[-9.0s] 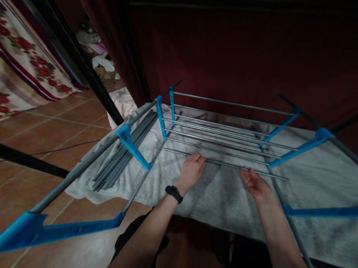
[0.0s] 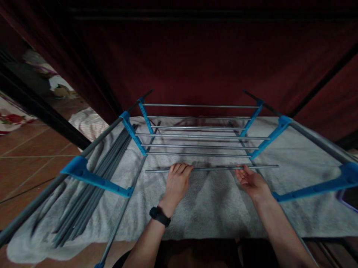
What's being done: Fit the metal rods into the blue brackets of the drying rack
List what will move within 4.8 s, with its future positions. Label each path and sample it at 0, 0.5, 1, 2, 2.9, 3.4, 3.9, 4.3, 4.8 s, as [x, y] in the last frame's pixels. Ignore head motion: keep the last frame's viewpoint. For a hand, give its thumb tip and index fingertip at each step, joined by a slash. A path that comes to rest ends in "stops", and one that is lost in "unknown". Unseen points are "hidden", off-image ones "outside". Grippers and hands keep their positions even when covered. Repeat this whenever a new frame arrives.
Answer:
grey metal rod: [211, 169] [209, 172] [211, 171] [201, 173] [202, 175] [202, 173] [197, 172] [201, 171] [203, 171]
left hand: [189, 172]/[196, 169] [186, 179]/[195, 175] [189, 177]/[194, 174] [187, 178]/[192, 175] [187, 180]/[194, 175] [188, 179]/[195, 174] [187, 176]/[192, 173] stops

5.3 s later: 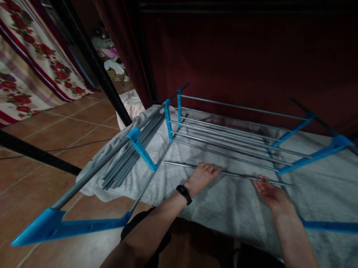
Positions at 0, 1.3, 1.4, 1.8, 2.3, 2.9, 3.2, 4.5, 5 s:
grey metal rod: [223, 173] [218, 167] [218, 165] [220, 163] [218, 163] [220, 165] [224, 162] [231, 167] [231, 167]
left hand: [210, 174]/[220, 169] [209, 168]/[217, 166] [208, 166]/[215, 164] [211, 164]/[210, 161] [214, 165]/[212, 164] [215, 166]/[214, 164] [213, 163]/[212, 160] [206, 167]/[214, 164] [206, 168]/[215, 163]
right hand: [262, 184]/[266, 178] [261, 171]/[267, 173] [263, 171]/[267, 172] [277, 170]/[278, 173] [262, 165]/[263, 168] [263, 167]/[264, 171] [268, 167]/[268, 172] [264, 172]/[271, 178] [265, 172]/[272, 178]

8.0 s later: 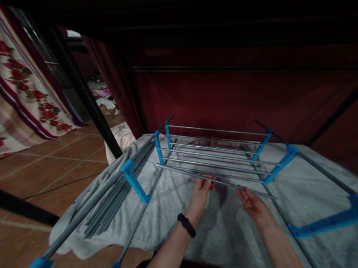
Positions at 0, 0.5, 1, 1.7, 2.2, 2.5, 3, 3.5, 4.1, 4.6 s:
grey metal rod: [210, 179] [194, 167] [215, 158] [211, 179] [218, 183] [217, 185] [217, 183] [217, 185] [222, 185] [225, 186]
left hand: [211, 179]/[210, 178] [218, 175]/[217, 170] [204, 170]/[207, 160] [201, 181]/[206, 178] [200, 185]/[205, 182] [201, 188]/[208, 184] [200, 186]/[207, 183] [203, 187]/[207, 185] [194, 184]/[200, 181] [198, 188]/[202, 186]
right hand: [243, 189]/[246, 188] [228, 184]/[224, 186] [238, 183]/[237, 183] [250, 179]/[250, 178] [256, 186]/[257, 187] [255, 187]/[255, 185] [252, 184]/[254, 184] [255, 186]/[256, 185] [261, 188]/[262, 186] [264, 189]/[265, 188]

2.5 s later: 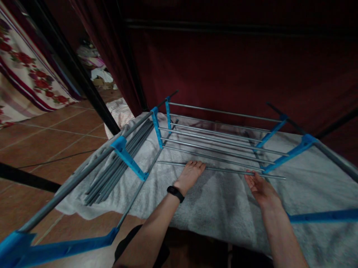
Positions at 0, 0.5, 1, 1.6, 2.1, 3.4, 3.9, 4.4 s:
grey metal rod: [215, 170] [215, 168] [216, 169] [220, 169] [223, 171] [219, 170] stops
left hand: [199, 171]/[206, 168] [198, 169]/[205, 166] [201, 170]/[205, 168] [192, 167]/[198, 164] [196, 170]/[200, 169] [195, 169]/[200, 166] [194, 168]/[199, 167] [190, 163]/[196, 160]
right hand: [254, 175]/[255, 173] [251, 171]/[253, 172] [254, 174]/[256, 173] [260, 176]/[261, 174] [263, 177]/[264, 176] [256, 179]/[259, 176] [256, 179]/[259, 175] [256, 176]/[260, 174]

